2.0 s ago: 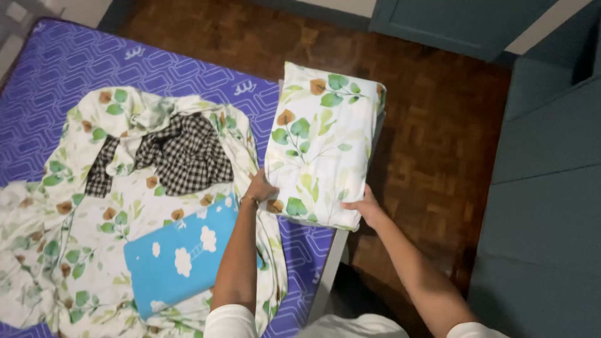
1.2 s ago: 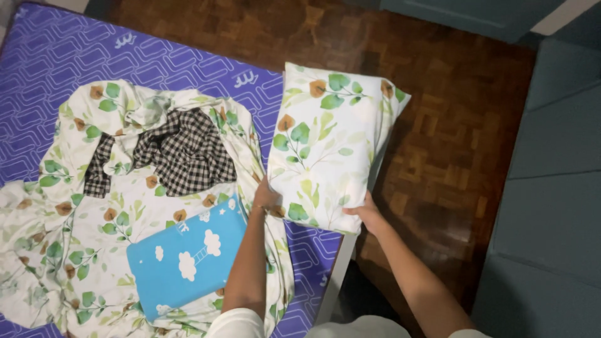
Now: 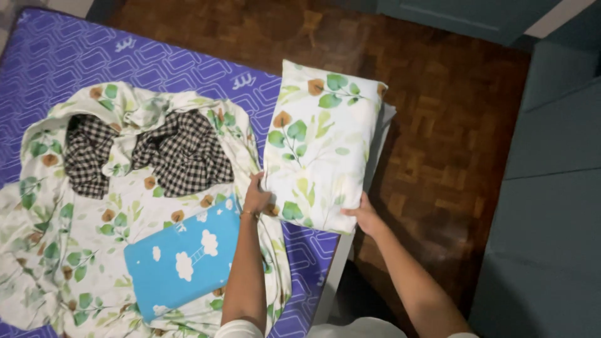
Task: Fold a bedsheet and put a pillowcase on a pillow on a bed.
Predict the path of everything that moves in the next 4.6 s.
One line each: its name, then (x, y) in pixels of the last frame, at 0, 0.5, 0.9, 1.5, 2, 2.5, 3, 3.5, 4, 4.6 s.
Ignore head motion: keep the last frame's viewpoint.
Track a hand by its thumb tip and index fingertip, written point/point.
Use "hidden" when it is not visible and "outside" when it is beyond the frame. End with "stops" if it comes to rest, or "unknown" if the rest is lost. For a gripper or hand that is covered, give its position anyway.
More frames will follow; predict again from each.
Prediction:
pillow in leaf-print case: (319, 148) (321, 146) (325, 150) (321, 152) (312, 151) (335, 192) stops
left hand: (270, 194)/(264, 173) (267, 191)/(262, 173) (268, 193)/(264, 175) (263, 199)/(257, 182) (262, 219)/(252, 204) (261, 277)/(249, 261) (247, 307)/(232, 296) (238, 297)/(225, 286) (233, 267)/(222, 258) (217, 238)/(206, 233)
right hand: (339, 213)/(355, 189) (335, 210)/(356, 191) (335, 216)/(355, 196) (328, 221)/(347, 198) (308, 226)/(306, 215) (269, 274)/(263, 268) (262, 285)/(251, 279) (245, 283)/(236, 274) (233, 266)/(228, 247) (221, 237)/(211, 232)

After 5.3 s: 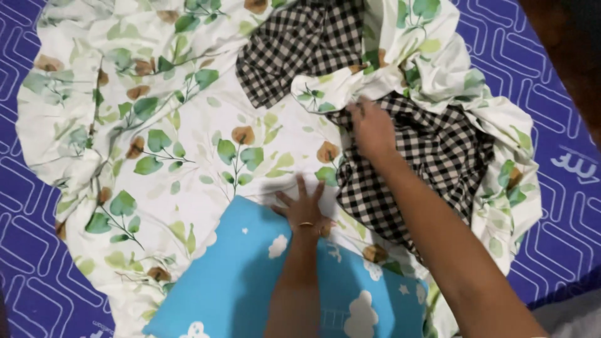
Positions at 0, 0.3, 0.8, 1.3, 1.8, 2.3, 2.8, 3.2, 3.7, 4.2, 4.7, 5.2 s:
leaf-print pillowcase: (357, 84) (353, 87) (337, 145) (309, 241) outside outside hidden hidden hidden hidden hidden hidden
left hand: (329, 221)/(322, 182) (328, 222)/(317, 183) (305, 200)/(306, 176) (261, 263)/(265, 263) outside outside outside outside outside unknown
right hand: (357, 117)/(350, 104) (363, 107)/(362, 106) (336, 223)/(335, 228) outside outside/(308, 328) (307, 320)/(309, 329) outside outside outside outside outside outside

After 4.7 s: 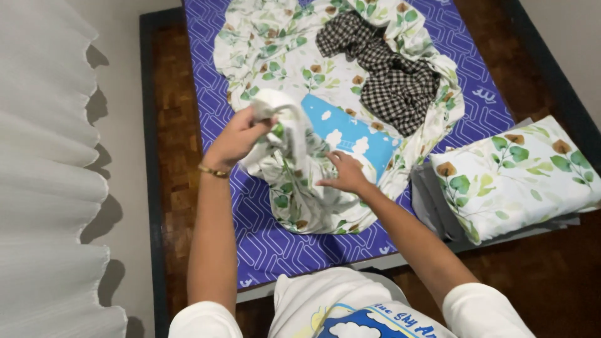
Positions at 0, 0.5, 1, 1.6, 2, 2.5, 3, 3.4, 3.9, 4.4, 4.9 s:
leaf-print pillowcase: (286, 136) (294, 116) (346, 174) (341, 134) (335, 146) (320, 132) (337, 141) (340, 144) (331, 131) (332, 124) (338, 144)
left hand: (270, 125)/(277, 115) (275, 120)/(251, 82) (333, 173)/(320, 166) (331, 152)/(327, 148) (316, 122)/(317, 118) (280, 124)/(275, 121) (335, 170)/(333, 167) (329, 150)/(324, 156) (304, 123)/(299, 126) (317, 150)/(306, 136) (325, 161)/(319, 154)
right hand: (316, 185)/(324, 154) (333, 150)/(333, 145) (328, 140)/(331, 136) (339, 129)/(341, 124) (344, 174)/(349, 156) (355, 145)/(357, 143) (329, 149)/(330, 148) (345, 159)/(346, 155) (362, 157)/(359, 152) (355, 133)/(353, 130) (351, 132)/(352, 127)

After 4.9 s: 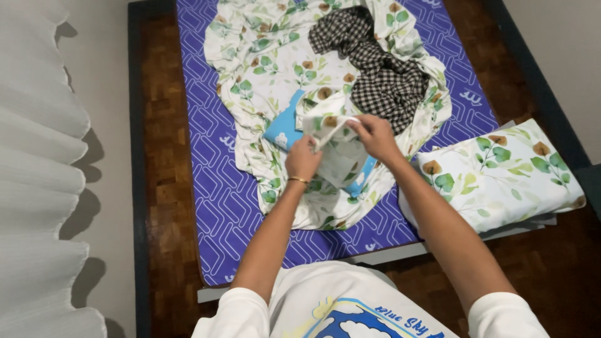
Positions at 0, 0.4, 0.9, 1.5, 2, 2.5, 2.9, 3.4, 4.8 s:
leaf-print pillowcase: (333, 136) (324, 129) (325, 129) (320, 120) (311, 112) (345, 121) (346, 129) (345, 131) (353, 124)
left hand: (320, 153)/(314, 147) (284, 121)/(280, 117) (282, 97)/(279, 94) (251, 107)/(249, 101) (232, 108)/(248, 118) (311, 127)/(311, 120) (339, 129)/(328, 146) (338, 137)/(333, 133) (309, 146)/(298, 148)
right hand: (347, 124)/(348, 120) (357, 127)/(358, 123) (358, 139)/(361, 127) (394, 123)/(393, 122) (395, 125)/(383, 126) (373, 132)/(364, 130) (362, 150)/(353, 147) (366, 139)/(360, 154) (403, 97)/(405, 98)

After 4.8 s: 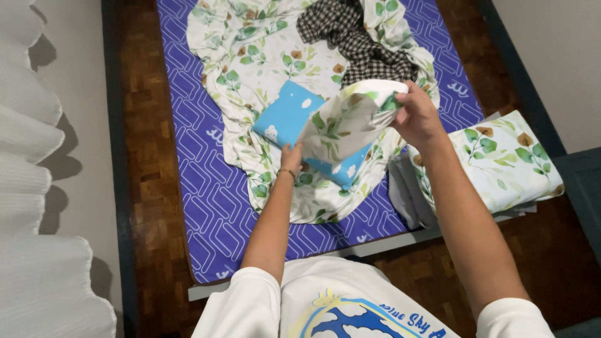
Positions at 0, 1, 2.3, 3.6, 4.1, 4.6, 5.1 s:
leaf-print pillowcase: (347, 120) (334, 141) (284, 91) (303, 53) (274, 44) (276, 79) (273, 89)
left hand: (302, 142)/(290, 145) (250, 123)/(246, 119) (181, 127)/(184, 130) (219, 58)/(217, 59) (217, 97)/(212, 96) (237, 137)/(236, 135) (253, 118)/(253, 126)
right hand: (400, 93)/(402, 94) (429, 105)/(429, 99) (394, 90)/(397, 76) (369, 9)/(375, 9) (359, 50)/(364, 48) (352, 104)/(354, 100) (349, 147)/(366, 148)

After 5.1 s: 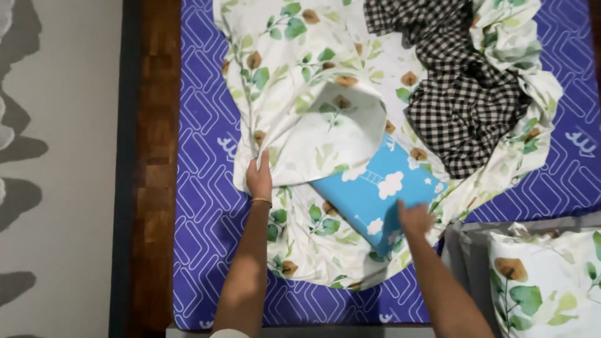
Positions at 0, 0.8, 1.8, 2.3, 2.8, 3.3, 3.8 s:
blue cloud-print pillow: (376, 191) (381, 204) (433, 310) (418, 273) (422, 261) (426, 248) (432, 245)
leaf-print pillowcase: (305, 108) (326, 89) (335, 97) (332, 96) (357, 93) (356, 93) (352, 84)
left hand: (267, 150)/(266, 157) (270, 145)/(262, 152) (282, 114)/(284, 137) (267, 119)/(267, 127) (302, 126)/(293, 135) (307, 139)/(313, 135) (311, 139)/(304, 130)
right hand: (398, 200)/(421, 204) (390, 218)/(405, 226) outside outside outside/(519, 334) (541, 334)/(523, 321) (523, 323)/(518, 319)

